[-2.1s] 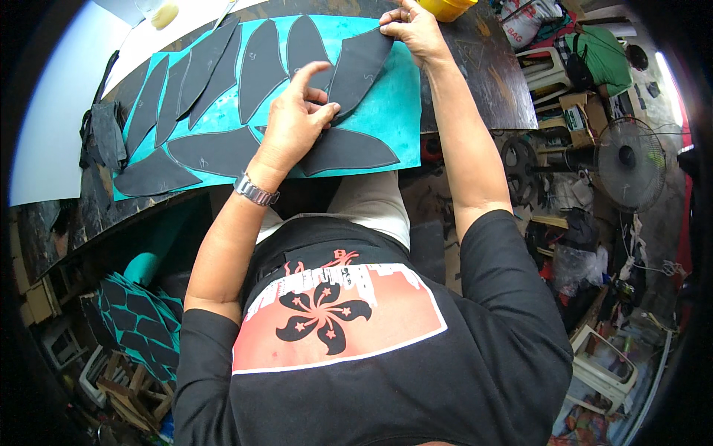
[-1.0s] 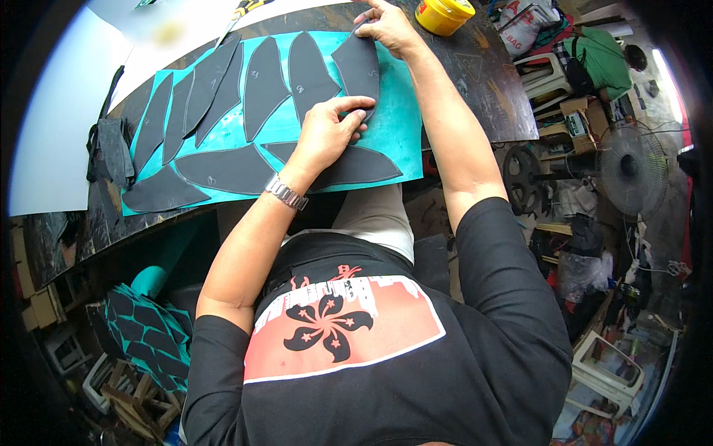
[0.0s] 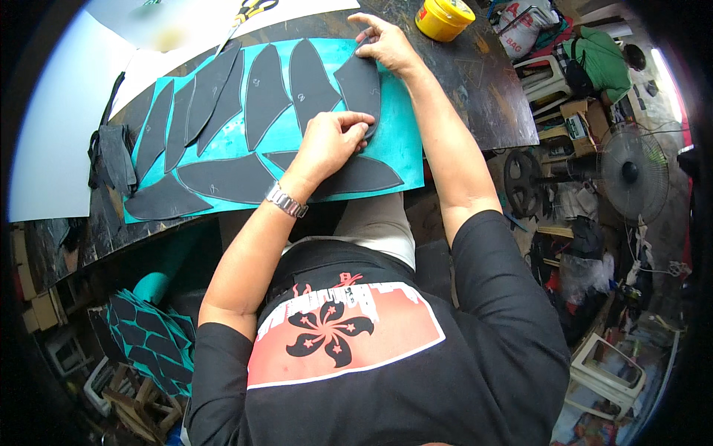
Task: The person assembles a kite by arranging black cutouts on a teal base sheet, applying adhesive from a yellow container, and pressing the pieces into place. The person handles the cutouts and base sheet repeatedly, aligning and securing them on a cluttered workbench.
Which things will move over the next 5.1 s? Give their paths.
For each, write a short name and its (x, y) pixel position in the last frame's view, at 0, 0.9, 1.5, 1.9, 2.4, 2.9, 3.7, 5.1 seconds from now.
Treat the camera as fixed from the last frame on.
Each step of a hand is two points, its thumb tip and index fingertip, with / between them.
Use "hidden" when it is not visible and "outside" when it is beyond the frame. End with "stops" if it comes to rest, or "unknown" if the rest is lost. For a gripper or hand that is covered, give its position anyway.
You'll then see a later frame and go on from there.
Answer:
black leaf-shaped cutout: (360, 84) (360, 85) (361, 84) (361, 84) (360, 89) (362, 89) (361, 97) (337, 79)
left hand: (363, 126)/(369, 121) (365, 127)/(369, 123) (366, 120)/(373, 118) (367, 126)/(367, 124) (343, 127)/(340, 97) (352, 125)/(349, 93) (354, 142)/(342, 100) (148, 164)/(134, 150)
right hand: (356, 54)/(350, 21) (357, 57)/(342, 26) (354, 55)/(334, 28) (353, 55)/(329, 30) (355, 55)/(336, 28) (357, 51)/(341, 24) (335, 40)/(336, 11) (205, 113)/(162, 96)

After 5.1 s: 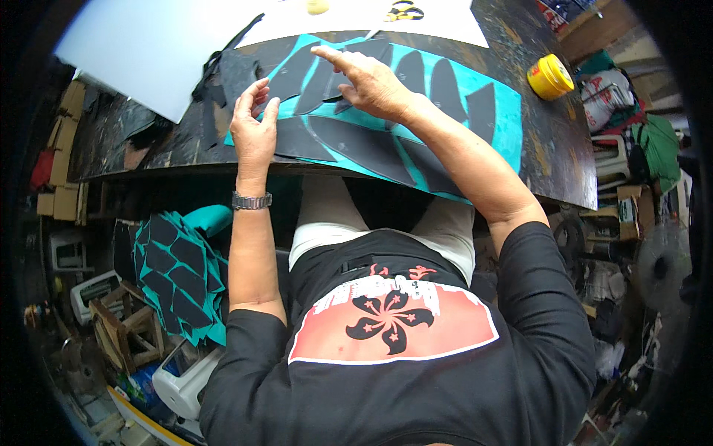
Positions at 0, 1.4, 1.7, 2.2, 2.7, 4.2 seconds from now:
black leaf-shaped cutout: (362, 50) (356, 69) (359, 69) (361, 66) (352, 69) hidden
left hand: (276, 100)/(267, 81) (347, 93)/(325, 72) (360, 94)/(325, 68) (356, 87)/(325, 66) (348, 92)/(327, 69) (391, 102)/(391, 96)
right hand: (345, 82)/(318, 47) (380, 44)/(369, 24) (390, 37)/(376, 19) (388, 56)/(365, 27) (376, 53)/(359, 33) (546, 45)/(564, 31)

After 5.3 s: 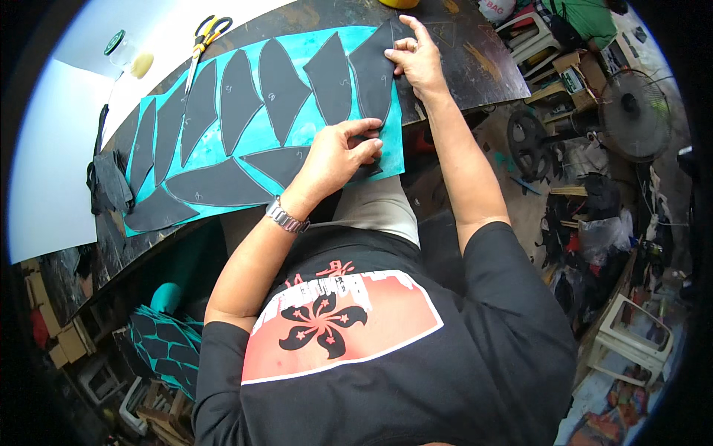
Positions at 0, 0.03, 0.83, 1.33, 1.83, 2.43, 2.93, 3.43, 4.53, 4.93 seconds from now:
black leaf-shaped cutout: (374, 74) (374, 73) (373, 68) (370, 82) (371, 83) (572, 158) (362, 78) (365, 78) (368, 85) (368, 86)
left hand: (378, 142)/(381, 125) (378, 143)/(380, 126) (377, 129)/(337, 89) (334, 60)/(334, 43) (336, 58)/(341, 36) (342, 55)/(345, 31) (362, 122)/(359, 109) (353, 33)/(354, 16) (360, 36)/(354, 19) (362, 37)/(355, 21)
right hand: (383, 55)/(399, 20) (383, 55)/(398, 21) (389, 37)/(404, 4) (375, 36)/(382, 4) (380, 47)/(374, 21) (641, 94)/(622, 36) (410, 36)/(421, 6) (370, 126)/(390, 93) (370, 124)/(386, 101) (370, 126)/(386, 100)

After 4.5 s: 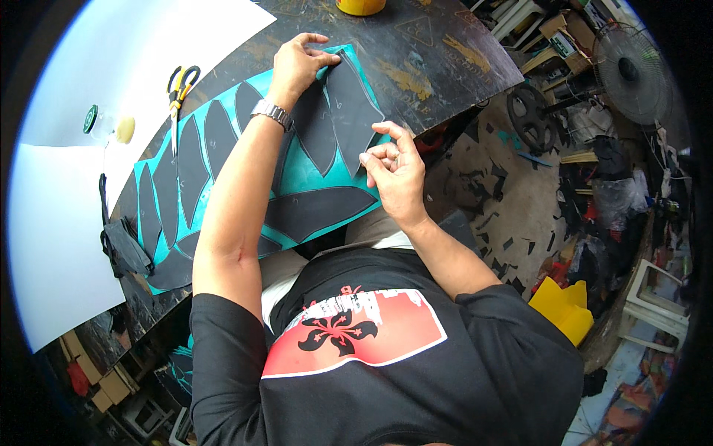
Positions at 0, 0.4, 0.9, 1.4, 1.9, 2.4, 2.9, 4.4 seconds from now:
black leaf-shaped cutout: (352, 111) (352, 114) (355, 115) (355, 115) (355, 118) (357, 119) (356, 118) (360, 142)
left hand: (334, 58)/(324, 40) (337, 58)/(326, 42) (337, 59)/(326, 43) (337, 59)/(328, 45) (339, 60)/(330, 48) (341, 105)/(339, 45) (335, 137)/(338, 56) (349, 228)/(358, 163)
right hand: (362, 157)/(373, 128) (362, 158)/(373, 127) (362, 158)/(372, 128) (360, 159)/(368, 124) (361, 159)/(368, 124) (362, 161)/(368, 122) (370, 160)/(377, 124) (293, 100)/(282, 63)

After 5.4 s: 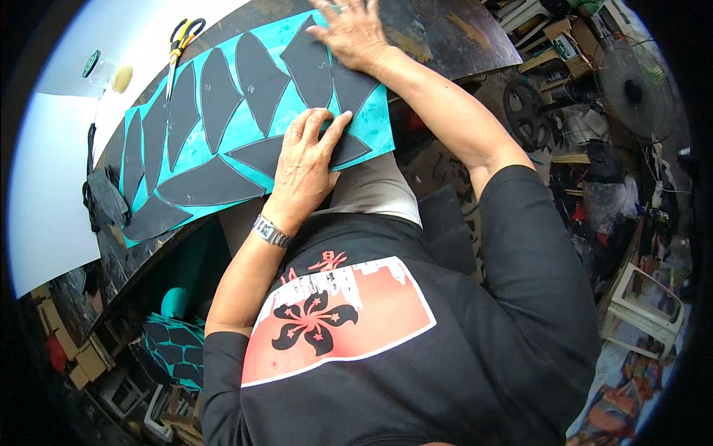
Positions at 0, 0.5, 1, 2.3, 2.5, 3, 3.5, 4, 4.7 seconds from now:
teal base sheet: (239, 134) (239, 134) (239, 134) (239, 134) (239, 134) (228, 129) (235, 140) (172, 169) (172, 169)
black leaf-shaped cutout: (133, 158) (133, 158) (133, 158) (133, 158) (133, 158) (133, 158) (133, 158) (133, 158) (181, 141)
left hand: (327, 164)/(347, 113) (364, 122)/(334, 78) (361, 136)/(346, 81) (352, 180)/(364, 121) (319, 185)/(313, 138) (226, 186)/(251, 178) (190, 195)/(178, 179) (189, 195)/(170, 176) (192, 174)/(185, 161)
right hand: (307, 32)/outside (371, 86)/(405, 30) (378, 64)/(418, 20) (301, 78)/(286, 46) (310, 76)/(296, 40) (396, 105)/(408, 62) (401, 41)/outside (195, 153)/(149, 163) (202, 155)/(152, 157)

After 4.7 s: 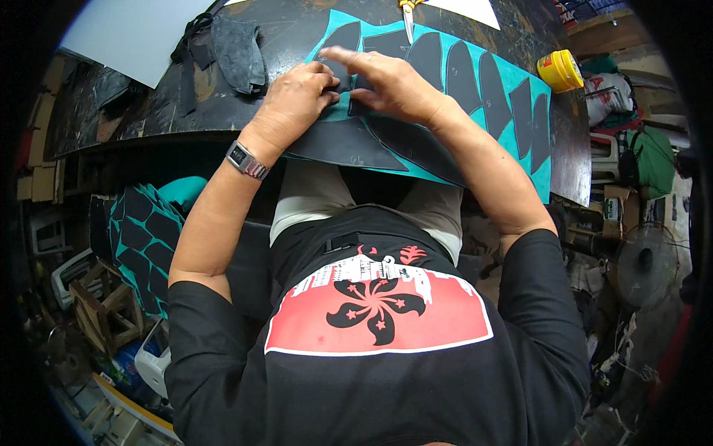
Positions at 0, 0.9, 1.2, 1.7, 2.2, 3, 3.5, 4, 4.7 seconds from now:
black leaf-shaped cutout: (338, 61) (331, 65) (335, 62) (332, 61) (333, 61) (339, 55) (338, 46) (338, 55) (338, 55)
left hand: (333, 97)/(334, 81) (330, 101)/(332, 97) (327, 91)/(321, 84) (329, 100)/(333, 81) (332, 92)/(329, 84) (332, 83)/(329, 73) (329, 80)/(329, 69) (360, 153)/(346, 89) (357, 168)/(356, 109)
right hand: (356, 91)/(325, 50) (362, 88)/(333, 49) (352, 93)/(331, 44) (353, 83)/(328, 42) (357, 85)/(327, 42) (348, 80)/(330, 30) (343, 83)/(316, 46) (326, 76)/(329, 23) (339, 86)/(345, 39)

